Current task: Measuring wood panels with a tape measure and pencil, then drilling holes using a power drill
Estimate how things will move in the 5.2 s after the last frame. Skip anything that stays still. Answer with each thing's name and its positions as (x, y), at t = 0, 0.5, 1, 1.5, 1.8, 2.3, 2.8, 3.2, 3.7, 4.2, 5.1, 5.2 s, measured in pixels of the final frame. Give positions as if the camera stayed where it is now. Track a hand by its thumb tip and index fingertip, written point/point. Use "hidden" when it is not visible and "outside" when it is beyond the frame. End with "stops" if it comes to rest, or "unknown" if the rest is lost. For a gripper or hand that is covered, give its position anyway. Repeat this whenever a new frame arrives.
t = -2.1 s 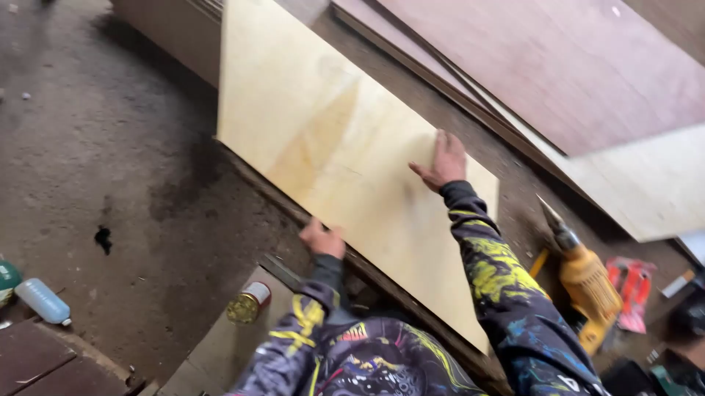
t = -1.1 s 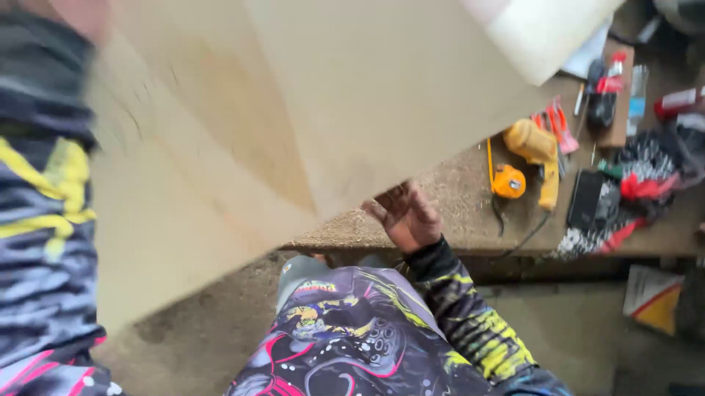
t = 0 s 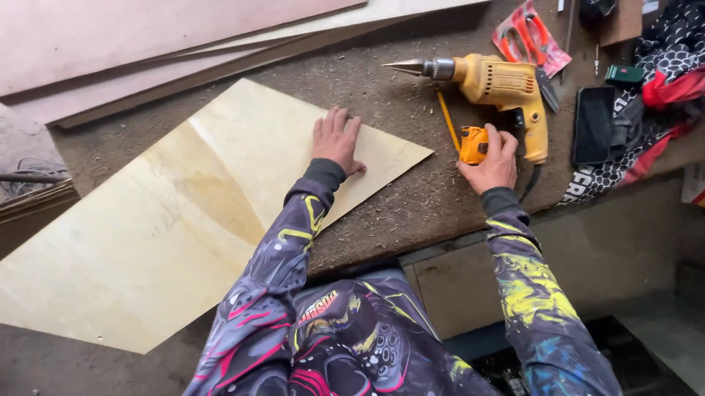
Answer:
orange tape measure: (476, 144) (382, 190) (361, 215) (342, 208) (330, 179) (343, 167) (342, 167) (345, 168) stops
yellow pencil: (448, 121) (448, 121) (417, 176) (449, 177) (458, 164) (446, 160) (447, 172) (460, 164) (469, 188) (469, 187) (441, 171) (435, 164)
left hand: (362, 172)/(358, 117) (380, 177)/(405, 164) (371, 178)/(380, 193) (379, 195)/(362, 196) (376, 157)/(364, 160) (376, 142)/(353, 142) stops
right hand: (460, 166)/(488, 125) (448, 148)/(450, 152) (421, 196)/(419, 180) (439, 190)/(435, 194) (445, 173)/(446, 178) (435, 170)/(439, 174) (417, 153)/(418, 145) (431, 142)/(434, 142) (450, 161)/(455, 154) (446, 164)/(456, 152) (410, 156)/(412, 149) (406, 151)/(411, 149)

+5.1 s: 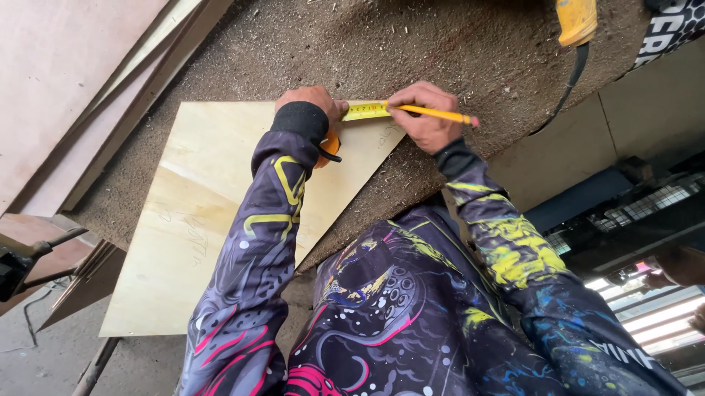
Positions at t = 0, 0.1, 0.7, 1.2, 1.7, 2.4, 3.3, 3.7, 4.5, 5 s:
orange tape measure: (327, 146) (328, 146) (329, 145) (313, 179) (318, 178) (262, 198) (170, 147) (171, 149) (175, 149) (183, 146)
yellow pencil: (435, 113) (426, 104) (425, 104) (429, 103) (427, 107) (401, 113) (294, 117) (308, 125) (313, 125) (280, 112)
left hand: (350, 101)/(324, 109) (351, 102)/(324, 109) (352, 101)/(325, 108) (346, 156)/(322, 155) (347, 152)/(324, 152) (286, 162)/(288, 163) (159, 102)/(171, 112) (158, 101)/(166, 112) (168, 103)/(171, 116) (181, 102)/(173, 113)
right hand: (391, 110)/(389, 102) (384, 104)/(389, 100) (381, 102)/(388, 100) (388, 104)/(392, 99) (388, 103)/(392, 100) (359, 99)/(351, 93) (269, 103)/(265, 103) (285, 106)/(284, 109) (294, 108)/(288, 110) (253, 92)/(246, 81)

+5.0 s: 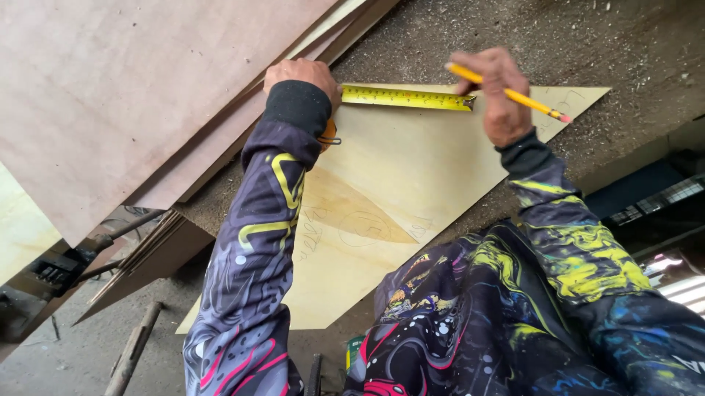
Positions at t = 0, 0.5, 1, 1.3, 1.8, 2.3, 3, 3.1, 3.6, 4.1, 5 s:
orange tape measure: (326, 132) (325, 130) (324, 129) (335, 201) (419, 201) (422, 183) (422, 183) (422, 183) (478, 206) (558, 197) (538, 195)
yellow pencil: (509, 93) (474, 86) (474, 85) (570, 48) (481, 3) (441, 3) (425, 3) (426, 3) (430, 5) outside (590, 13)
left hand: (334, 83)/(318, 96) (340, 85)/(312, 94) (341, 84)/(314, 94) (370, 159)/(351, 167) (400, 165)/(401, 180) (393, 163)/(390, 175) (393, 156)/(395, 180) (393, 156)/(395, 181) (462, 171)/(456, 191) (540, 166)/(543, 167) (518, 164)/(532, 172)
right hand: (491, 70)/(453, 58) (423, 85)/(428, 88) (424, 84)/(428, 88) (508, 42)/(514, 51) (427, 62)/(432, 49) (403, 82)/(406, 69) (410, 84)/(414, 75) (411, 83)/(414, 76) (413, 84)/(417, 77) (522, 37)/(533, 22) (558, 84)/(553, 79)

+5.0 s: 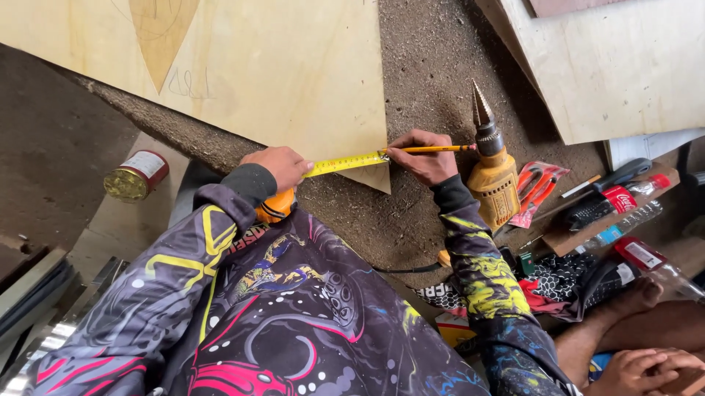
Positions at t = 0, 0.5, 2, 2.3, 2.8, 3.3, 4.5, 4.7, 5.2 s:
orange tape measure: (277, 204) (278, 203) (205, 43) stops
yellow pencil: (430, 148) (431, 153) (461, 109) stops
yellow power drill with step bit: (493, 187) (493, 187) (491, 209) (468, 293) (432, 273) (421, 266) (407, 236) (405, 240) (452, 280)
left hand: (307, 163)/(300, 182) (308, 162)/(302, 183) (395, 121)/(430, 93) (378, 163)/(360, 82) (377, 155)/(363, 78) (366, 149)/(363, 78) (346, 126)/(359, 81) (345, 126)/(358, 84) (342, 137)/(362, 83)
right hand: (387, 151)/(389, 145) (387, 153)/(389, 147) (482, 256)/(474, 233) (451, 359)/(508, 311) (433, 350)/(474, 290) (429, 356)/(460, 269) (397, 304)/(438, 233) (393, 312)/(432, 235) (443, 382)/(487, 293)

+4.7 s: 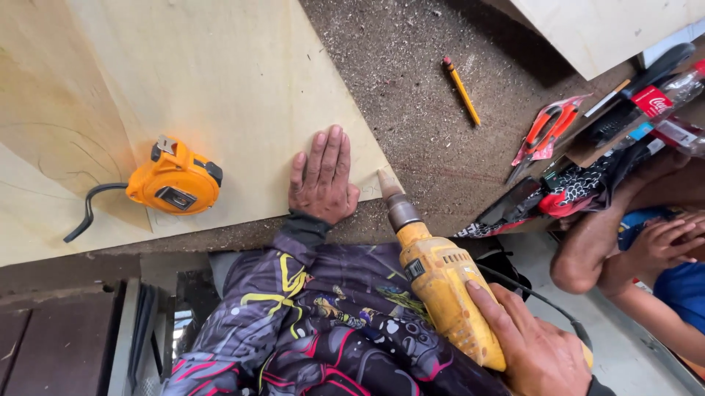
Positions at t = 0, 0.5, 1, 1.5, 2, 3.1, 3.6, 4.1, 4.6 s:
yellow power drill with step bit: (449, 290) (503, 324) (520, 343) (458, 276) (447, 265) (403, 292) (437, 288) (415, 270) (500, 298)
left hand: (347, 179)/(344, 136) (346, 183)/(349, 136) (342, 156)/(305, 100) (337, 128)/(245, 27) (323, 108)/(237, 24) (266, 95)/(246, 24) (260, 98)/(252, 33) (259, 95)/(249, 28) (291, 110)/(256, 31)
right hand: (460, 368)/(473, 278) outside/(536, 322) outside/(562, 339) (493, 395)/(512, 266) (499, 389)/(498, 250) outside/(440, 271) (424, 372)/(479, 251) (413, 365)/(450, 235) (519, 371)/(547, 271)

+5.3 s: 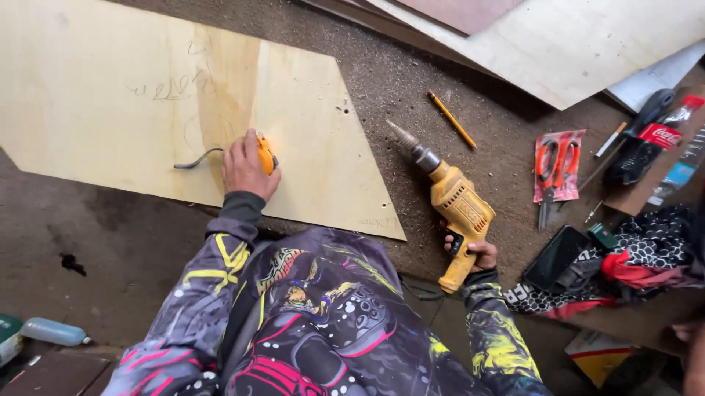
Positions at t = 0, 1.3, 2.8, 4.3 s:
pale angled plywood panel: (176, 116) (176, 116) (135, 115) (25, 47)
orange tape measure: (262, 155) (460, 214) hidden hidden
yellow power drill with step bit: (459, 201) (503, 196) (389, 215) hidden
left hand: (275, 173)/(250, 130) (379, 185)/(391, 173) (141, 183)/(153, 194) (44, 52)/(36, 53)
right hand: (469, 241)/(452, 217) (512, 238)/(495, 215) (172, 38)/(215, 23) (65, 58)/(54, 46)

